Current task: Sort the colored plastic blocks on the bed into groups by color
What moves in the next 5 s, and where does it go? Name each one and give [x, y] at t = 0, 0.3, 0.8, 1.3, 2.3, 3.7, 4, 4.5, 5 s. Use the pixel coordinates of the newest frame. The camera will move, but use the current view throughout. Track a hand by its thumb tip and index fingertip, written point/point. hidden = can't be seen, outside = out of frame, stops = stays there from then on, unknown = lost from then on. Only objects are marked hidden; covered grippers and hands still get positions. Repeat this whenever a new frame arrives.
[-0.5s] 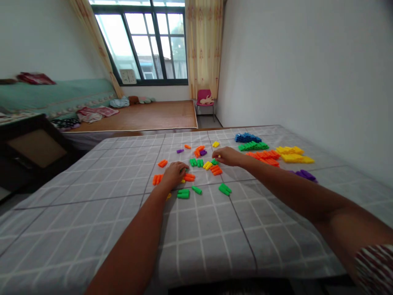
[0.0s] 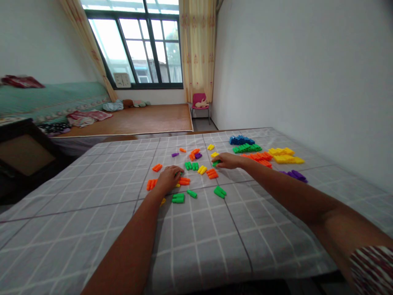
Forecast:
green double block: [216, 164] [218, 169] [229, 150] hidden hidden hidden hidden hidden hidden
purple double block: [198, 156] [198, 156] [198, 156] [198, 156] hidden [197, 156] [199, 161] [249, 155] [300, 182]
left hand: [179, 174]/[184, 173] [179, 174]/[183, 174] [179, 174]/[184, 174] [180, 174]/[184, 174] [167, 169]/[172, 166] [159, 164]/[164, 160] [167, 170]/[173, 168] [169, 171]/[172, 170] [171, 171]/[174, 169]
right hand: [216, 168]/[211, 166] [220, 176]/[214, 169] [229, 152]/[226, 146] [213, 153]/[210, 150] [194, 168]/[189, 166] [196, 162]/[197, 157] [203, 166]/[197, 163] [250, 160]/[243, 154] [302, 191]/[290, 182]

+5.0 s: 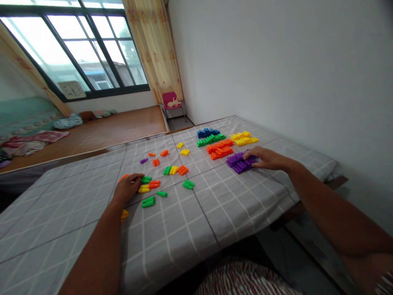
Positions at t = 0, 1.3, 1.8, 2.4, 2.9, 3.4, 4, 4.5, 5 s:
yellow double block: [174, 170] [174, 170] [172, 172] [175, 164] [187, 165] [185, 156] [252, 137] hidden hidden
left hand: [140, 179]/[144, 177] [146, 177]/[150, 173] [172, 175]/[180, 171] [175, 160]/[174, 164] [150, 171]/[154, 167] [158, 174]/[161, 171] [158, 172]/[160, 170] [159, 171]/[162, 169] [149, 173]/[155, 167]
right hand: [252, 166]/[244, 161] [185, 165]/[180, 165] [185, 164]/[180, 164] [178, 165]/[173, 161] [186, 163]/[184, 158] [189, 159]/[183, 154] [255, 140]/[250, 135] [235, 135]/[229, 132] [187, 168]/[184, 167]

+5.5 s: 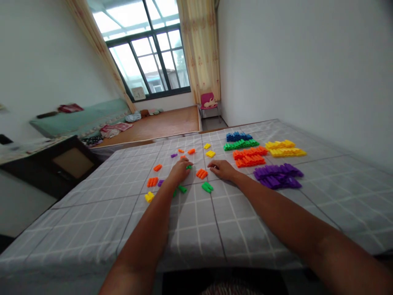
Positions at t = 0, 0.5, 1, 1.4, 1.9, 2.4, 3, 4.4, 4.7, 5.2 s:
green double block: [178, 171] [178, 171] [178, 171] [178, 171] [178, 171] [178, 172] [178, 168] [234, 142] hidden hidden
green double block: [189, 167] [210, 148] [228, 143] hidden hidden hidden hidden hidden hidden hidden
green double block: [208, 188] [208, 188] [208, 188] [208, 188] [208, 188] [208, 185] [220, 182] [249, 138] hidden hidden
left hand: [189, 169]/[193, 165] [208, 148]/[209, 145] [227, 141]/[228, 140] [227, 140]/[227, 140] [164, 174]/[167, 172] [175, 177]/[185, 173] [177, 173]/[182, 167] [235, 145]/[235, 139] [235, 142]/[233, 136] [169, 167]/[171, 166]
right hand: [211, 169]/[208, 167] [221, 173]/[221, 172] [217, 174]/[216, 173] [219, 175]/[217, 175] [219, 174]/[217, 175] [212, 189]/[204, 185] [222, 185]/[214, 183] [252, 138]/[245, 134] [253, 136]/[246, 133] [212, 167]/[207, 166]

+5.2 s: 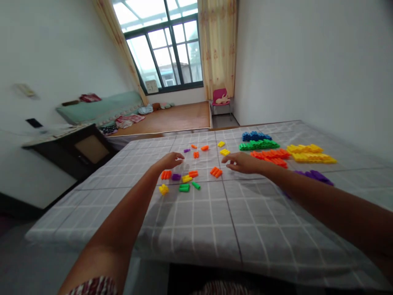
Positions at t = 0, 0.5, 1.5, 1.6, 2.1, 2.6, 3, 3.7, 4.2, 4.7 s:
green double block: [184, 188] [184, 188] [239, 144] [242, 142] hidden hidden hidden hidden hidden hidden
green single block: [196, 186] [197, 177] [235, 185] [237, 184] [248, 172] [258, 139] [258, 140] hidden hidden hidden
left hand: [182, 161]/[184, 160] [181, 185]/[185, 182] [236, 150]/[240, 143] [239, 147]/[244, 139] [240, 146]/[244, 135] [218, 157]/[223, 152] [206, 164]/[210, 161] [177, 170]/[180, 166] [172, 175]/[174, 171] [180, 170]/[182, 167]
right hand: [228, 165]/[223, 164] [196, 182]/[195, 178] [240, 194]/[228, 185] [242, 194]/[230, 183] [252, 177]/[243, 166] [261, 143]/[254, 138] [261, 146]/[253, 138] [266, 138]/[259, 138] [265, 137]/[260, 137] [264, 135]/[259, 136]

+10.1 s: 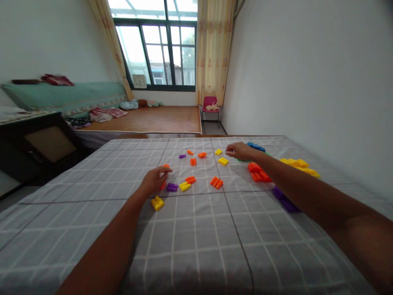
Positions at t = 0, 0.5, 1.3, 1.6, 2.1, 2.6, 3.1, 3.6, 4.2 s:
orange double block: [202, 155] [200, 157] [209, 165] [212, 166] [270, 160] [257, 169] [261, 171] hidden hidden
orange triple block: [217, 183] [217, 183] [217, 183] [217, 183] [217, 183] [217, 183] [217, 183] [217, 183] [236, 165]
right hand: [227, 153]/[227, 153] [200, 160]/[199, 156] [209, 167]/[212, 165] [212, 171]/[210, 166] [268, 163]/[266, 157] [259, 177]/[252, 170] [259, 178]/[255, 169] [237, 177]/[233, 174] [238, 168]/[238, 166]

